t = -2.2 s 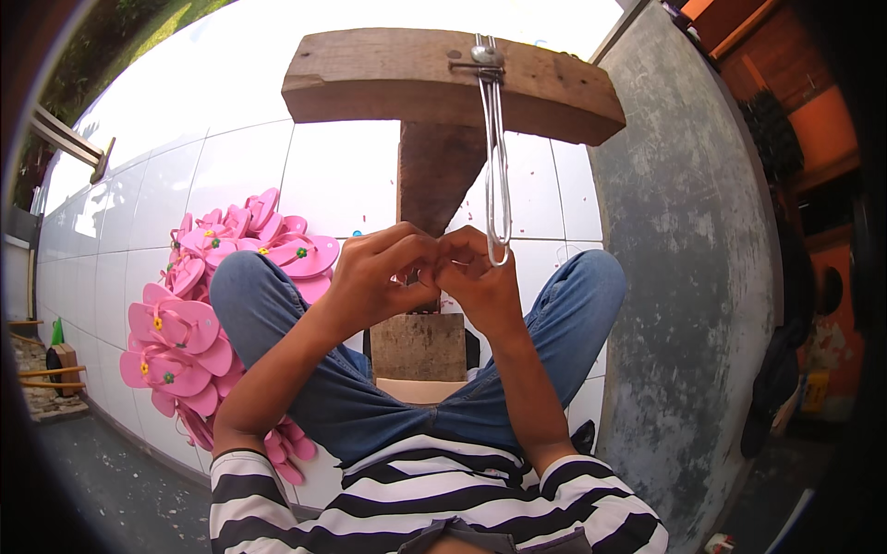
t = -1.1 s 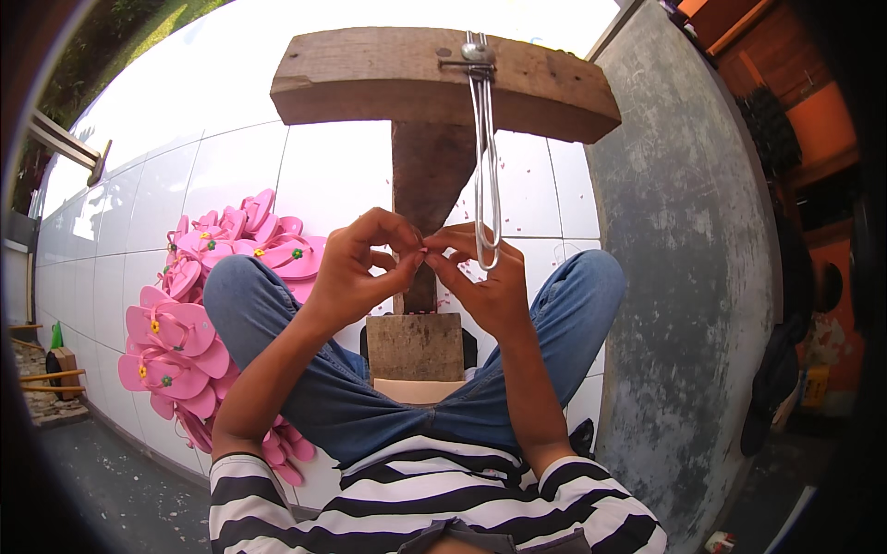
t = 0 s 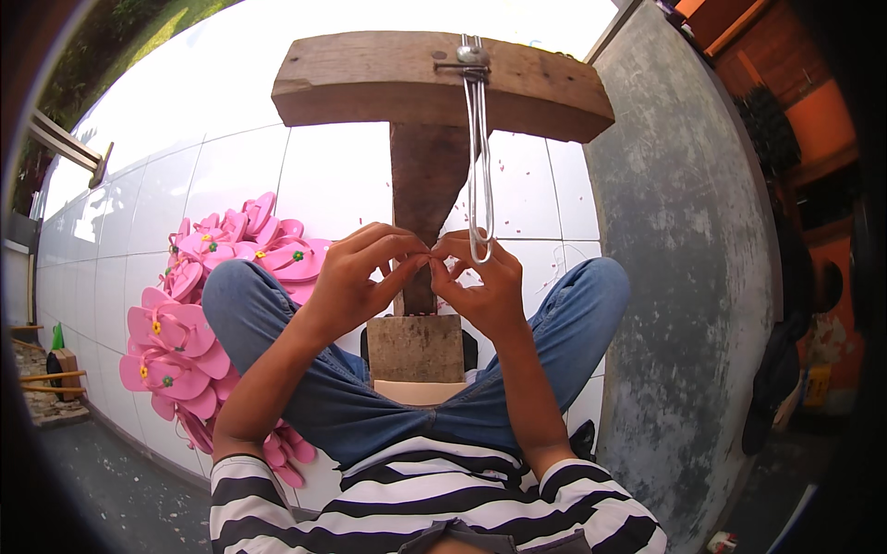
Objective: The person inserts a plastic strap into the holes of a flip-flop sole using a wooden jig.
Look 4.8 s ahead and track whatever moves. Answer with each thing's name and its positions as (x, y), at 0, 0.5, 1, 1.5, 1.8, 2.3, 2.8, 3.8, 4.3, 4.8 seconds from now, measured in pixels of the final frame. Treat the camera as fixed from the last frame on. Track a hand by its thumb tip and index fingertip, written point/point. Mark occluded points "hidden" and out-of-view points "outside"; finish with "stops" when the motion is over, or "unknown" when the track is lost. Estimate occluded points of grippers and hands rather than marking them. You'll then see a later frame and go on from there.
small pink plastic piece: (430, 255) (438, 256) (438, 262) (437, 267) (441, 267) hidden hidden (436, 279) (428, 275) (425, 269)
left hand: (420, 263)/(418, 250) (417, 267)/(419, 257) (419, 276)/(432, 265) (428, 271)/(426, 263) (427, 272)/(427, 266) (431, 282)/(436, 267) (427, 277)/(428, 268) (421, 282)/(428, 271) (422, 278)/(418, 279) (419, 265)/(414, 270)
right hand: (432, 266)/(435, 252) (444, 257)/(441, 246) (446, 265)/(436, 270) (441, 274)/(442, 264) (443, 272)/(446, 262) (451, 266)/(441, 263) (440, 273)/(436, 269) (438, 287)/(441, 273) (430, 287)/(434, 273) (425, 276)/(428, 267)

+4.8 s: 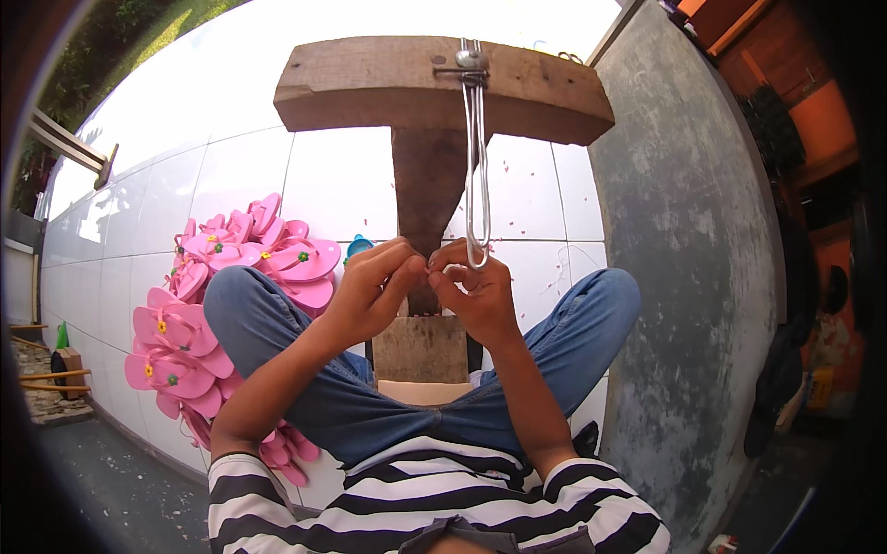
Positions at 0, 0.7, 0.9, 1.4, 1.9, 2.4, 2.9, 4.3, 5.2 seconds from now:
small pink plastic piece: (428, 270) (412, 271) (399, 282) (398, 296) (424, 292) (422, 282) (416, 293) (398, 289) hidden
left hand: (422, 266)/(417, 271) (402, 276)/(401, 263) (391, 285)/(390, 272) (392, 297)/(393, 286) (421, 289)/(414, 301) (416, 280)/(413, 290) (411, 296)/(408, 293) (393, 284)/(398, 295) (430, 331)/(437, 306)
right hand: (429, 277)/(431, 268) (422, 269)/(407, 270) (407, 282)/(400, 282) (405, 302)/(408, 295) (427, 300)/(432, 295) (430, 289)/(438, 269) (418, 301)/(420, 287) (396, 313)/(403, 306) (493, 255)/(498, 257)

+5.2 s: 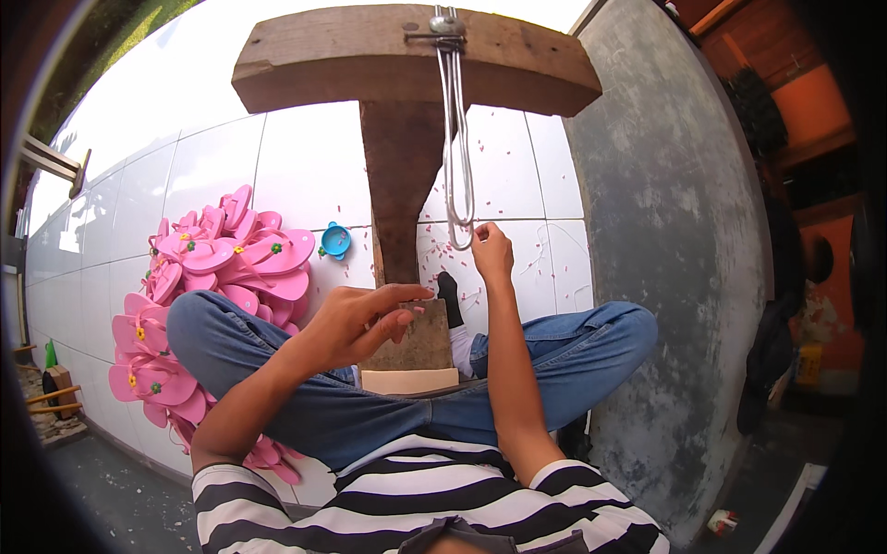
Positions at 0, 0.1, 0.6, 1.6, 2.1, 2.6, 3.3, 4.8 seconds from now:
small pink plastic piece: hidden hidden hidden hidden (443, 265) (427, 251) (414, 262) hidden
left hand: (407, 318)/(413, 292) (414, 317)/(422, 267) (394, 326)/(397, 297) (386, 332)/(384, 291) (384, 328)/(381, 288) (389, 301)/(397, 270) (404, 271)/(406, 257) (464, 243)/(450, 244)
right hand: (470, 236)/(474, 238) (468, 238)/(472, 239) (460, 266)/(465, 267) (428, 334)/(426, 331) (441, 264)/(444, 257) (429, 252)/(428, 249) (418, 265)/(410, 258) (461, 250)/(467, 235)

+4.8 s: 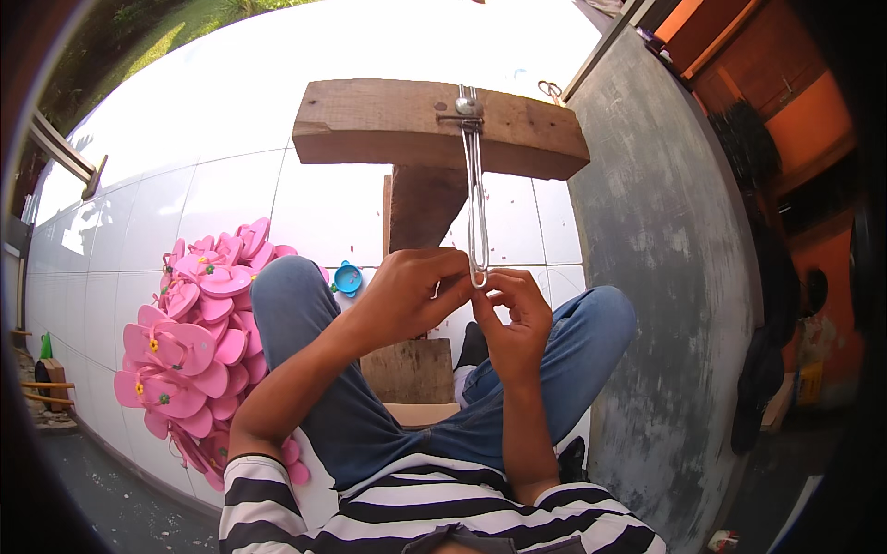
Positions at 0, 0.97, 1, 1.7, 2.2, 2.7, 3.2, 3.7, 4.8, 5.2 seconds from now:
left hand: (475, 284)/(462, 285) (435, 266)/(436, 249) (434, 265)/(434, 249) (439, 279)/(436, 274) (442, 294)/(458, 280) (444, 319)/(454, 311) (438, 267)/(437, 249) (435, 270)/(437, 253) (438, 273)/(436, 262) (433, 270)/(432, 259)
right hand: (472, 291)/(478, 278) (450, 261)/(450, 258) (449, 262)/(449, 255) (454, 277)/(461, 269) (457, 260)/(460, 252) (445, 243)/(447, 239) (448, 264)/(447, 260) (449, 268)/(446, 262) (451, 268)/(446, 260) (455, 260)/(448, 261)

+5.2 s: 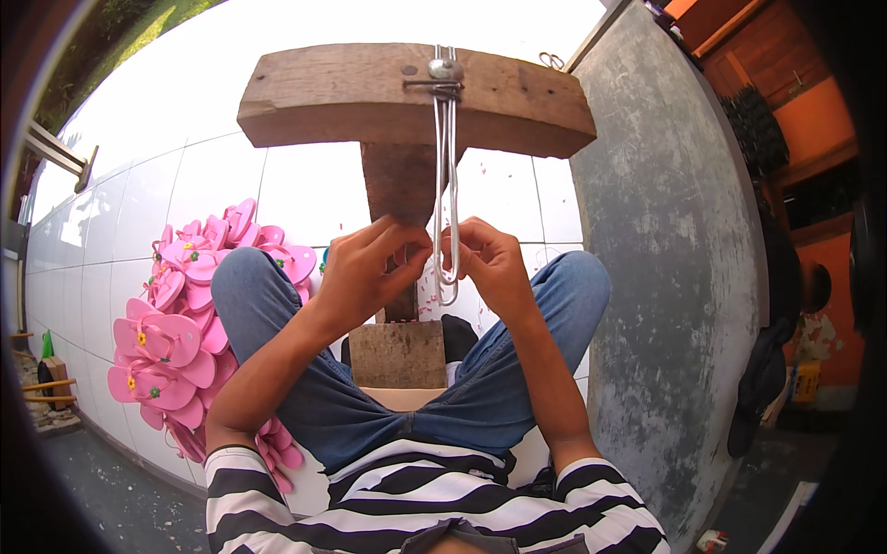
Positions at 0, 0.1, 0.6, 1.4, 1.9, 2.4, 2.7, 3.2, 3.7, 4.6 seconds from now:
left hand: (419, 254)/(418, 242) (422, 255)/(420, 243) (422, 255)/(419, 244) (420, 255)/(416, 247) (424, 259)/(424, 247) (422, 261)/(421, 247) (423, 262)/(420, 252) (424, 252)/(426, 241) (425, 258)/(425, 239) (429, 340)/(430, 305)
right hand: (443, 244)/(436, 244) (444, 245)/(435, 244) (448, 241)/(438, 241) (444, 243)/(434, 249) (440, 251)/(434, 248) (439, 262)/(436, 247) (442, 263)/(444, 254) (438, 261)/(441, 241) (441, 243)/(445, 240) (448, 279)/(447, 275)

